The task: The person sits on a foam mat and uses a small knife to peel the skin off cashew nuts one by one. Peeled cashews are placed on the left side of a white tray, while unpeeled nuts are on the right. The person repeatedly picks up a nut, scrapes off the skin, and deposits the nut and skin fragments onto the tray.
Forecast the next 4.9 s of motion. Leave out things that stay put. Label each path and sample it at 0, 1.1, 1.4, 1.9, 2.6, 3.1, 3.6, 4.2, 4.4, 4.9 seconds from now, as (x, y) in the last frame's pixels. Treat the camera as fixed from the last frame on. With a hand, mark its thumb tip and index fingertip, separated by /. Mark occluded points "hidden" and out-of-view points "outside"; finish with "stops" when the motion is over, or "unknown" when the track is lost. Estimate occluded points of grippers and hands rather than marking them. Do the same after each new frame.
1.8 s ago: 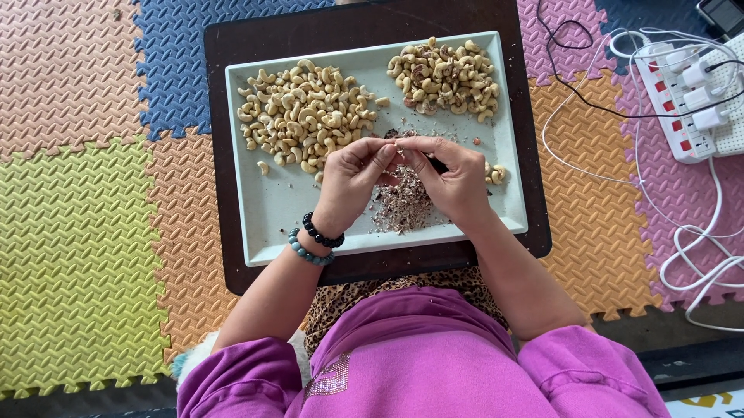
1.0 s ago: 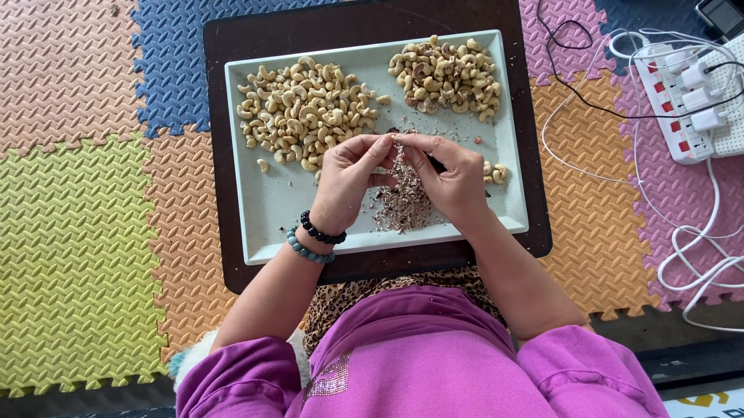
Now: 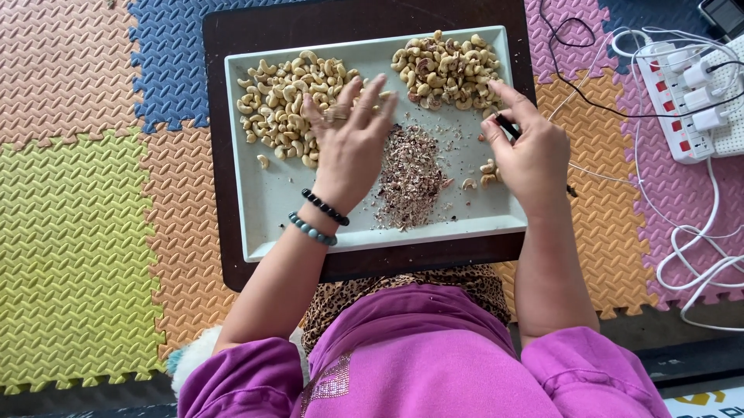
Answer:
small black-handled knife: (511, 130) (466, 173) (445, 151) (442, 161) (437, 163) (436, 163) (444, 159) (445, 157) (441, 162) (437, 163)
cashew nut: hidden (431, 159) (421, 148) (391, 125) (401, 129) stops
left hand: (376, 130)/(396, 100) (426, 172)/(431, 160) (419, 158)/(419, 141) (385, 132)/(385, 108) (398, 140)/(396, 117) (395, 137)/(393, 118) (397, 139)/(397, 120) (399, 140)/(398, 119) (399, 143)/(394, 112) (398, 146)/(393, 115)
right hand: (484, 121)/(494, 82) (446, 197)/(437, 152) (417, 154)/(429, 97) (412, 146)/(408, 120) (410, 141)/(405, 123) (410, 142)/(406, 122) (414, 139)/(407, 126) (418, 133)/(411, 123) (410, 146)/(406, 124) (407, 144)/(403, 124)

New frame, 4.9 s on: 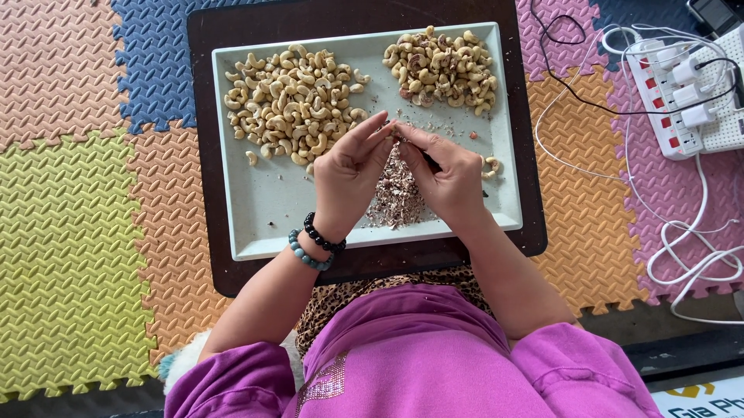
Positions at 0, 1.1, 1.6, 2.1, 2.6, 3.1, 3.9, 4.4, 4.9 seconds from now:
left hand: (390, 145)/(385, 113) (388, 140)/(389, 123) (378, 135)/(383, 123) (392, 145)/(386, 139) (389, 147)/(387, 150) (391, 145)/(387, 144) (385, 140)/(383, 133) (387, 144)/(383, 138) (389, 142)/(385, 140)

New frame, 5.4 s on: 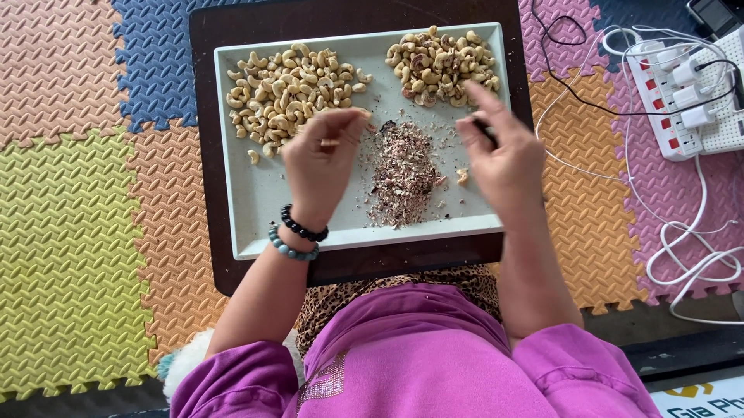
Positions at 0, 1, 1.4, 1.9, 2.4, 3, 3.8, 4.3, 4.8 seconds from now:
small black-handled knife: (486, 132) (450, 153) (441, 165) (436, 167) (436, 167) (430, 169) (434, 169) stops
cashew nut: (463, 176) (403, 142) (398, 137) (399, 144) (394, 139) (398, 144) (395, 140) (399, 140) (403, 141)
left hand: (357, 121)/(355, 116) (397, 149)/(400, 129) (394, 144)/(395, 122) (395, 148)/(399, 131) (392, 143)/(396, 127) (394, 148)/(396, 133) (399, 150)/(393, 128) stops
right hand: (458, 125)/(465, 88) (414, 158)/(426, 108) (407, 152)/(404, 126) (400, 151)/(396, 130) (410, 148)/(403, 123) (404, 154)/(397, 132) (403, 154)/(397, 126) (419, 138)/(410, 123) (415, 146)/(406, 130)

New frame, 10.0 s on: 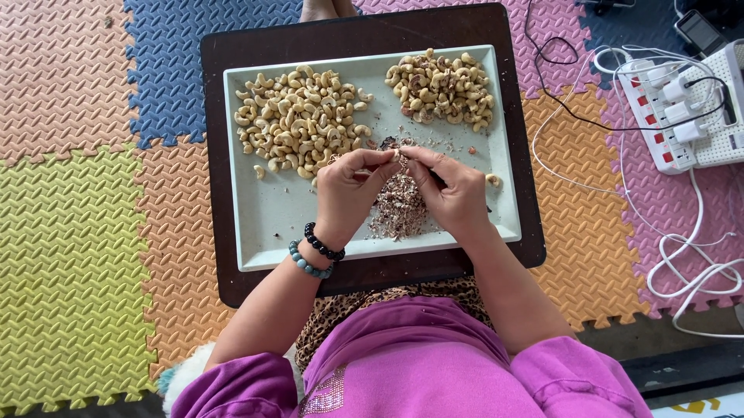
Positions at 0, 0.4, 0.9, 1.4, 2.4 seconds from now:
left hand: (396, 165)/(388, 155) (396, 166)/(389, 155) (397, 165)/(390, 155) (396, 164)/(394, 159) (397, 167)/(398, 169)

